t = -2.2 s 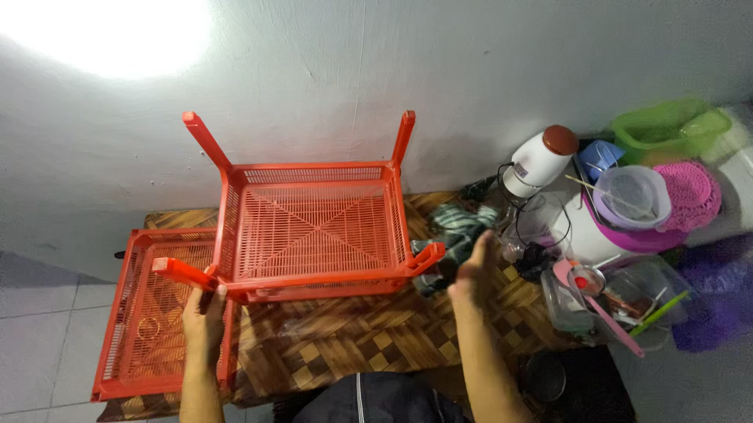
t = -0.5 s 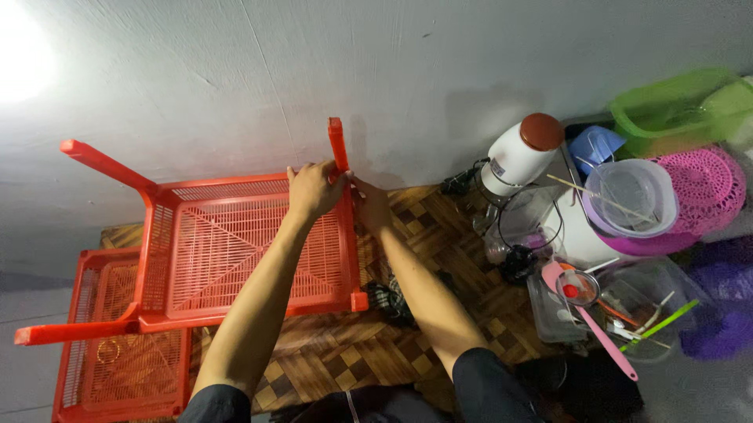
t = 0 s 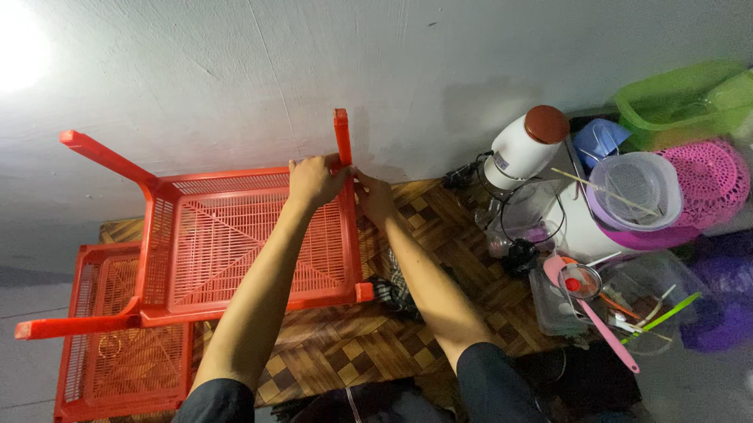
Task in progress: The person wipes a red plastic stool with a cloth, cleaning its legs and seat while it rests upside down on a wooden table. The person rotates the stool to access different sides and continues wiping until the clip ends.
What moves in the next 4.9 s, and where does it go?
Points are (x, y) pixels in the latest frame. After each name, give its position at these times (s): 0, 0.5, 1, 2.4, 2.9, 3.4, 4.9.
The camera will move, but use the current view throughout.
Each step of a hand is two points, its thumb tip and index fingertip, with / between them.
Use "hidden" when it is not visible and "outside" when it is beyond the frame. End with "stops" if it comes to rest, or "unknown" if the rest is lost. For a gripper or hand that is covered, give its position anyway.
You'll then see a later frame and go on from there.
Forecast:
red plastic tiered stool with legs: (249, 244) (249, 245) (247, 248) (240, 264) (248, 260) (252, 259) (265, 249)
left hand: (351, 167)/(344, 164) (352, 173)/(344, 167) (352, 172)/(341, 164) (251, 302)/(249, 285) (240, 326)/(231, 317) (243, 328)/(233, 321) (34, 308)/(87, 317)
right hand: (356, 183)/(349, 166) (356, 184)/(352, 172) (364, 174)/(354, 176) (418, 293)/(409, 294) (297, 322)/(295, 305) (301, 317)/(300, 306) (304, 314)/(304, 303)

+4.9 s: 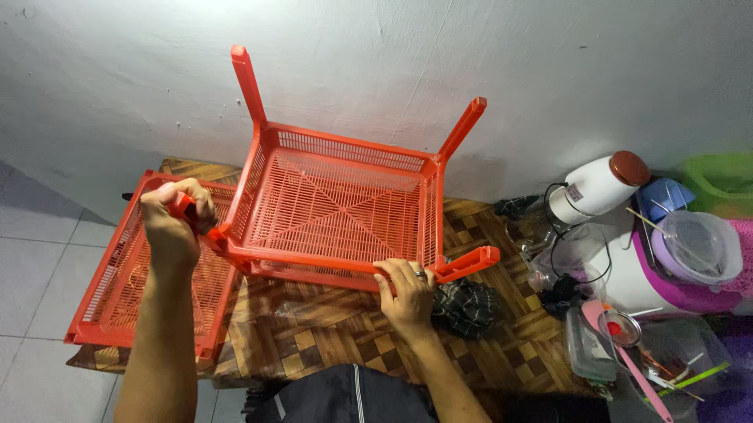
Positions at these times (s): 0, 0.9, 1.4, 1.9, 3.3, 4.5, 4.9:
red plastic tiered stool with legs: (340, 208) (341, 210) (338, 209) (338, 209) (340, 215) (347, 210) (353, 218)
dark green checked cloth: (465, 307) (465, 307) (465, 307) (446, 290) (406, 313) (398, 337) (381, 330)
left hand: (163, 183)/(195, 211) (231, 304)/(210, 297) (228, 310)/(215, 301) (228, 309)/(214, 300) (248, 269)/(242, 263) (257, 280)/(243, 256) (246, 275)/(248, 253)
right hand: (376, 274)/(378, 263) (377, 276)/(378, 265) (430, 323)/(426, 322) (439, 309)/(454, 292) (407, 295)/(416, 287) (407, 316)/(407, 316) (391, 306)/(393, 313)

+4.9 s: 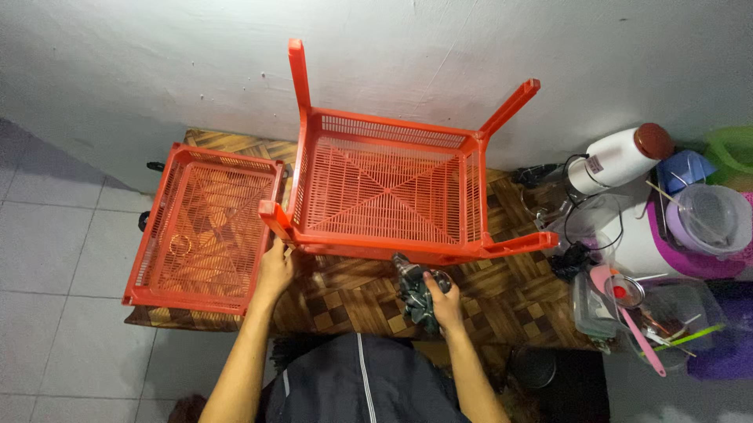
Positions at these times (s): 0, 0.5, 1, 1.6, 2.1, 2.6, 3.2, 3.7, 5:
red plastic tiered stool with legs: (388, 190) (392, 193) (384, 189) (383, 226) (381, 239) (376, 234) (374, 228) stops
dark green checked cloth: (419, 294) (387, 260) (437, 289) (492, 318) (489, 274) (438, 271) (345, 267) (316, 262) (337, 262)
left hand: (287, 248)/(287, 227) (290, 248)/(290, 233) (289, 248)/(293, 233) (271, 290)/(273, 268) (283, 242)/(291, 242) (278, 235)/(290, 229) (273, 235)/(287, 221) stops
right hand: (426, 272)/(426, 278) (378, 271)/(396, 260) (432, 282)/(447, 277) (481, 299)/(487, 299) (474, 249)/(483, 256) (431, 276)/(447, 257) (333, 275)/(331, 254) (314, 283)/(296, 262) (345, 277)/(334, 259)

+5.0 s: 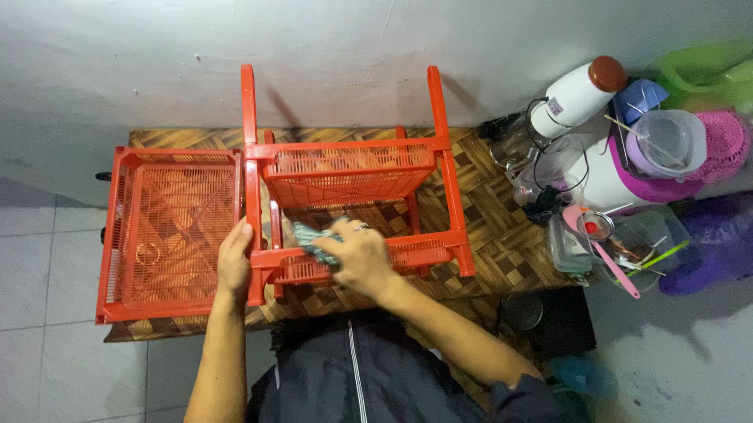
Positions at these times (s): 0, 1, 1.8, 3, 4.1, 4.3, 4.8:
dark green checked cloth: (318, 243) (292, 252) (317, 268) (268, 249) (440, 227) (349, 254) (459, 237)
right hand: (330, 259)/(315, 242) (310, 271)/(290, 259) (328, 289)/(319, 272) (290, 280)/(263, 253) (443, 245)/(438, 220) (366, 278)/(353, 255) (468, 238)/(465, 216)

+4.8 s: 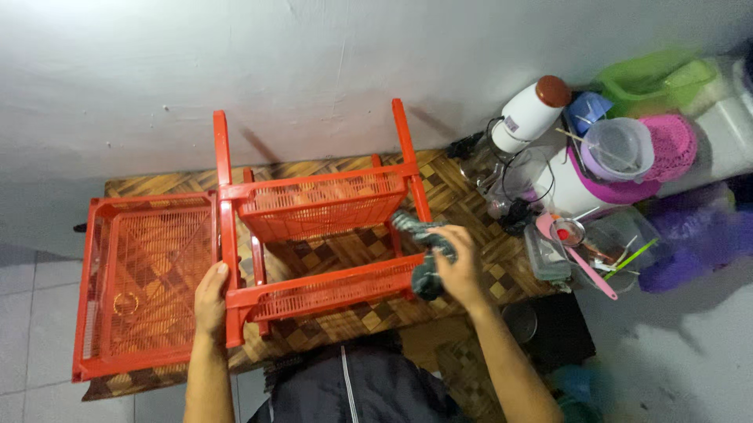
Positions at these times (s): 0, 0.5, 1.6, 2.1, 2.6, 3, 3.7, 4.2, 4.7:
red plastic tiered stool with legs: (324, 237) (305, 241) (320, 239) (318, 240) (319, 239) (316, 239) (316, 234) stops
dark green checked cloth: (426, 253) (428, 258) (403, 234) (407, 190) (408, 195) (407, 194) (398, 243) (378, 183) (412, 255)
left hand: (222, 267)/(236, 262) (193, 268)/(208, 262) (393, 280)/(392, 255) (385, 273)/(392, 254) (385, 274)/(393, 255) (380, 275)/(391, 255) (387, 270)/(386, 261) (389, 270)/(390, 254) (388, 269)/(389, 252)
right hand: (434, 253)/(429, 233) (429, 247)/(422, 233) (404, 242)/(399, 232) (413, 186)/(407, 178) (394, 163)/(393, 174) (392, 164)/(389, 172) (399, 266)/(397, 246) (381, 180)/(387, 173) (417, 259)/(412, 252)

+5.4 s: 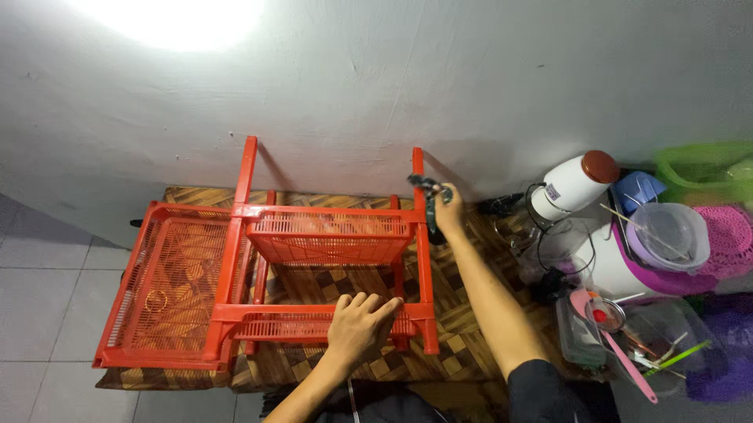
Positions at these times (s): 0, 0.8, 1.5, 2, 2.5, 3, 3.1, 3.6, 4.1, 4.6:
dark green checked cloth: (431, 202) (417, 261) (415, 162) (433, 225) (412, 301) (420, 228) (417, 220) (424, 157) (417, 314) (423, 235)
right hand: (436, 185)/(441, 186) (416, 254)/(419, 248) (422, 155)/(427, 150) (441, 220)/(441, 219) (414, 294)/(417, 293) (421, 209)/(426, 209) (420, 200)/(425, 198) (434, 134)/(439, 136) (416, 304)/(418, 299) (423, 211)/(430, 211)

